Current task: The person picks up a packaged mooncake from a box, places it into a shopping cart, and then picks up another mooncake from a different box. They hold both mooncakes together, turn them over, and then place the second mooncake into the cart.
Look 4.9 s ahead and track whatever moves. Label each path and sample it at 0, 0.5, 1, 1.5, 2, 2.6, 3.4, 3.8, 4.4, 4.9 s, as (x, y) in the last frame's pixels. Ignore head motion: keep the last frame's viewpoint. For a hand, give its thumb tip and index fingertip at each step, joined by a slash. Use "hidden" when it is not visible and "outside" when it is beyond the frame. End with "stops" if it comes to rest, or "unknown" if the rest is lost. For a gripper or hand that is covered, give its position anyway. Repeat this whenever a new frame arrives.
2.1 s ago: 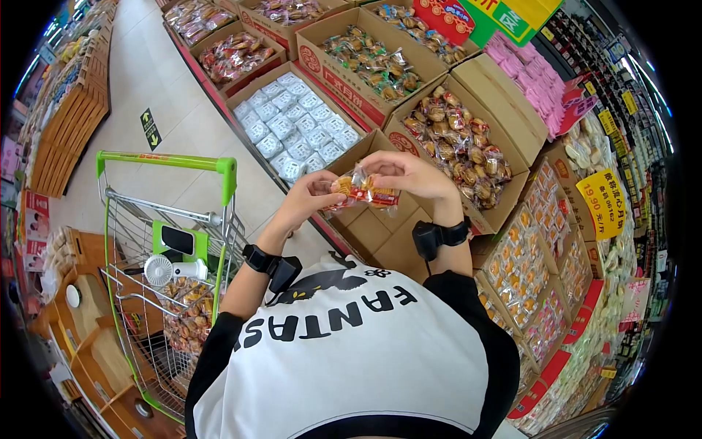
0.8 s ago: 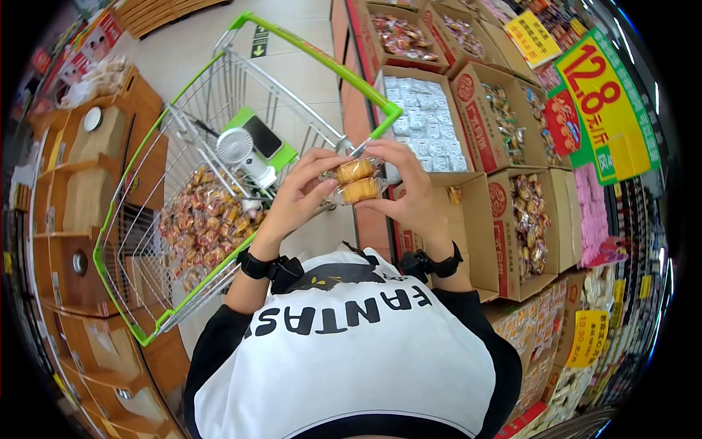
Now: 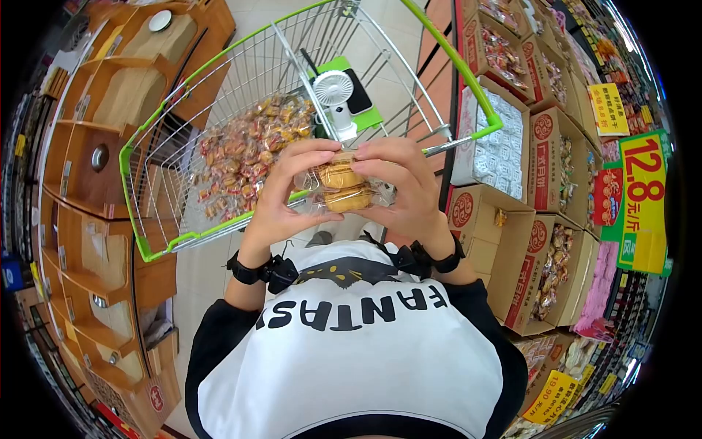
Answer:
pair of wrapped mooncakes: (344, 185) (293, 190) (274, 187) (254, 189) hidden hidden hidden hidden hidden hidden
left hand: (345, 219)/(334, 151) (293, 219)/(278, 163) (262, 183)/(267, 179) (242, 191)/(247, 189) (222, 174)/(228, 166) (305, 172)/(311, 176) (425, 203)/(431, 208) (474, 225)/(475, 231) (499, 230)/(500, 236) (524, 228)/(524, 233)
right hand: (351, 198)/(359, 164) (298, 216)/(300, 158) (283, 197)/(283, 162) (258, 188)/(260, 172) (272, 174)/(271, 146) (346, 178)/(339, 171) (492, 238)/(490, 230) (515, 299)/(516, 293) (534, 328)/(534, 325) (553, 328)/(552, 326)

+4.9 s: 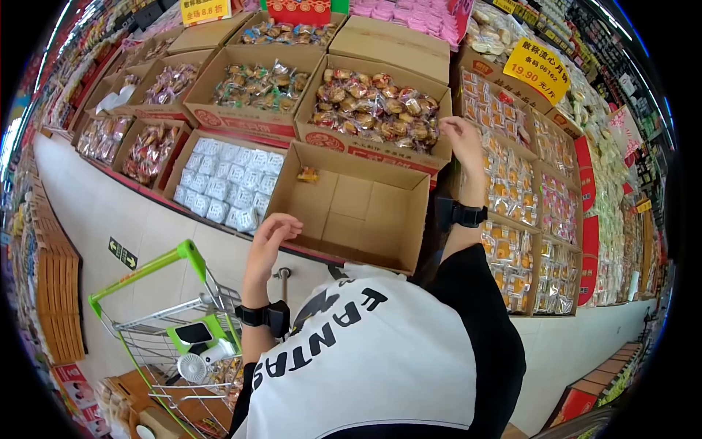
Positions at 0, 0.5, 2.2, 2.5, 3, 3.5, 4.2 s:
left hand: (287, 224)/(295, 219) (304, 191)/(311, 191) (307, 195)/(315, 195) (303, 198)/(311, 198) (297, 204)/(305, 202) (292, 208)/(301, 207) (290, 214)/(299, 213)
right hand: (444, 122)/(441, 120) (426, 120)/(424, 117) (407, 162)/(417, 163) (407, 160)/(420, 159) (415, 159)/(423, 158) (415, 157)/(425, 155) (413, 153)/(426, 149)

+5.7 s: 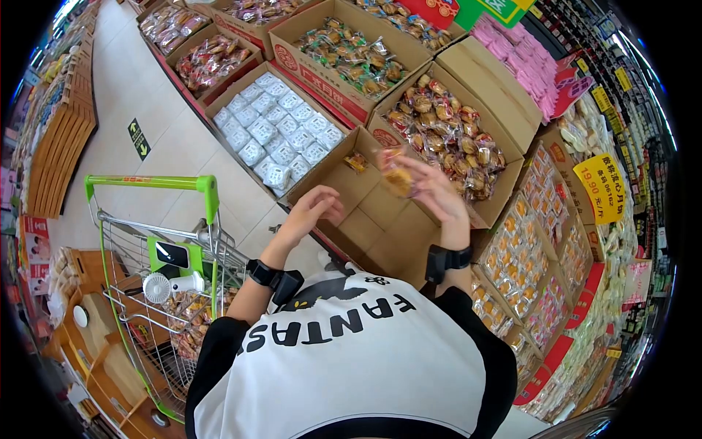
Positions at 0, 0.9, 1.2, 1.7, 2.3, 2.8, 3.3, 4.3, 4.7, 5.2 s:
mooncake in clear and red wrapper: (391, 160) (300, 194) (287, 205) (241, 264) (217, 310) (206, 338) (194, 357) (202, 387) (175, 387) hidden
mooncake in clear and red wrapper: (399, 180) (363, 194) (349, 202) (279, 290) (225, 329) (211, 334) (194, 353) (200, 383) hidden hidden
left hand: (332, 198)/(340, 196) (292, 189)/(285, 182) (279, 201)/(273, 194) (233, 264)/(225, 253) (209, 311)/(204, 309) (197, 329)/(197, 324) (197, 363)/(182, 345) (197, 391)/(200, 382) (187, 387)/(183, 384) (192, 364)/(192, 356)
right hand: (417, 182)/(397, 157) (385, 169)/(356, 174) (349, 214)/(342, 188) (283, 298)/(277, 293) (238, 331)/(227, 320) (220, 347)/(196, 321) (205, 355)/(181, 336) (198, 383)/(194, 372) (188, 378)/(173, 363) (216, 354)/(210, 348)

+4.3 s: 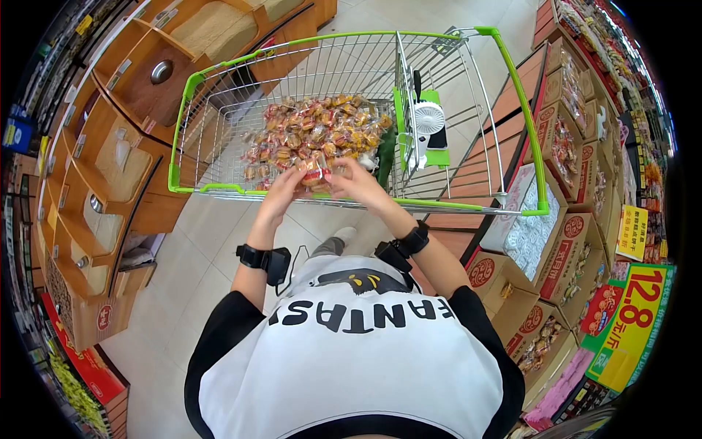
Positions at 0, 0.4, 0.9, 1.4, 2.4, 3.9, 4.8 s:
mooncake in clear and red wrapper: (310, 175) (278, 119) hidden hidden hidden hidden hidden
left hand: (303, 166)/(311, 168) (288, 142)/(283, 132) (358, 168)/(365, 167) (443, 206)/(447, 210) (492, 261)/(490, 267) (494, 294)/(497, 290) (534, 293)/(532, 296)
right hand: (328, 174)/(330, 162) (341, 162)/(349, 135) (394, 213)/(390, 199) (443, 245)/(443, 230) outside (478, 402)/(477, 404) (520, 387)/(520, 385)

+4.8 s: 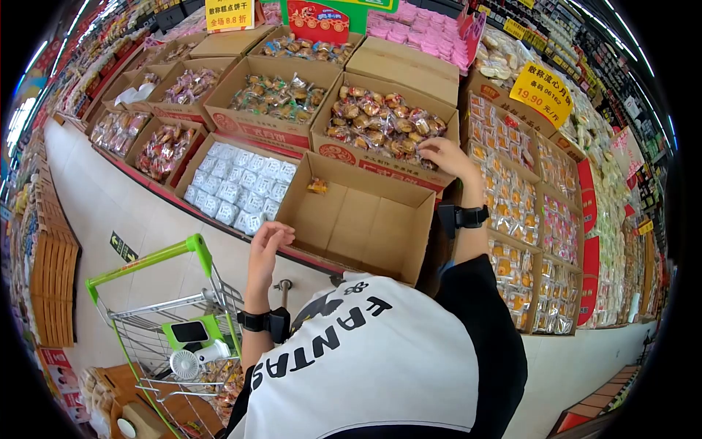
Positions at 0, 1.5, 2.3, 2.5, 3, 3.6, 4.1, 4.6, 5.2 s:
mooncake in clear and red wrapper: hidden (383, 115) (332, 180) (335, 185) (336, 188) (321, 186) (307, 190) stops
mooncake in clear and red wrapper: hidden hidden hidden hidden hidden hidden hidden (430, 162) (384, 131)
left hand: (281, 229)/(286, 227) (319, 192)/(324, 194) (339, 184)/(336, 171) (342, 189)/(338, 177) (342, 192)/(339, 179) (327, 188)/(323, 177) (315, 190)/(310, 180) (313, 194)/(308, 184) (312, 198)/(305, 180)
right hand: (423, 149)/(421, 145) (392, 117)/(388, 108) (396, 124)/(394, 118) (407, 140)/(412, 135) (421, 153)/(424, 148) (420, 162)/(430, 165) (422, 170)/(430, 173) (426, 160)/(434, 159) (387, 129)/(384, 123)

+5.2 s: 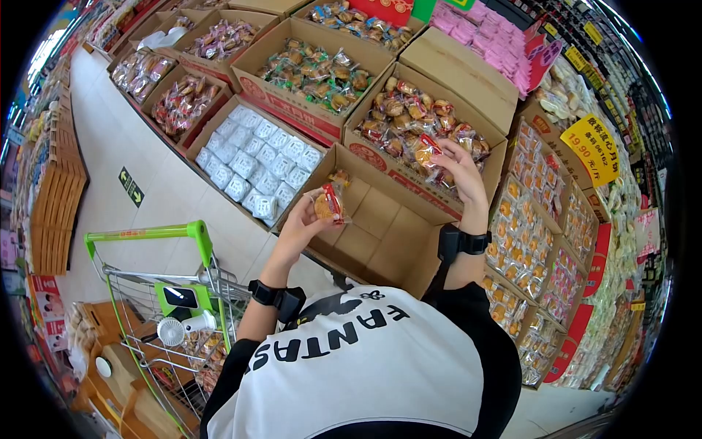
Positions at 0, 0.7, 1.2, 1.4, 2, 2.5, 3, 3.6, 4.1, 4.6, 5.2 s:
mooncake in clear and red wrapper: (328, 205) (319, 204) (303, 209) (283, 225) (240, 306) (228, 360) (223, 394) (231, 408) (215, 425) hidden hidden
mooncake in clear and red wrapper: (429, 156) (350, 206) (314, 223) (298, 236) (251, 317) (231, 363) (226, 393) (230, 405) (211, 418) hidden hidden
left hand: (331, 215)/(327, 188) (314, 214)/(316, 186) (305, 240)/(294, 193) (298, 256)/(280, 206) (258, 330)/(228, 291) (243, 372)/(209, 347) (234, 401)/(200, 394) (225, 412)/(224, 409) (214, 431)/(212, 425) (219, 420)/(219, 413) (215, 372)/(217, 362)
right hand: (433, 155)/(431, 146) (356, 210)/(354, 187) (322, 230)/(323, 203) (308, 240)/(312, 214) (258, 320)/(235, 286) (243, 365)/(213, 342) (235, 390)/(215, 379) (227, 403)/(223, 393) (218, 417)/(207, 407) (229, 394)/(226, 391) (236, 356)/(230, 350)

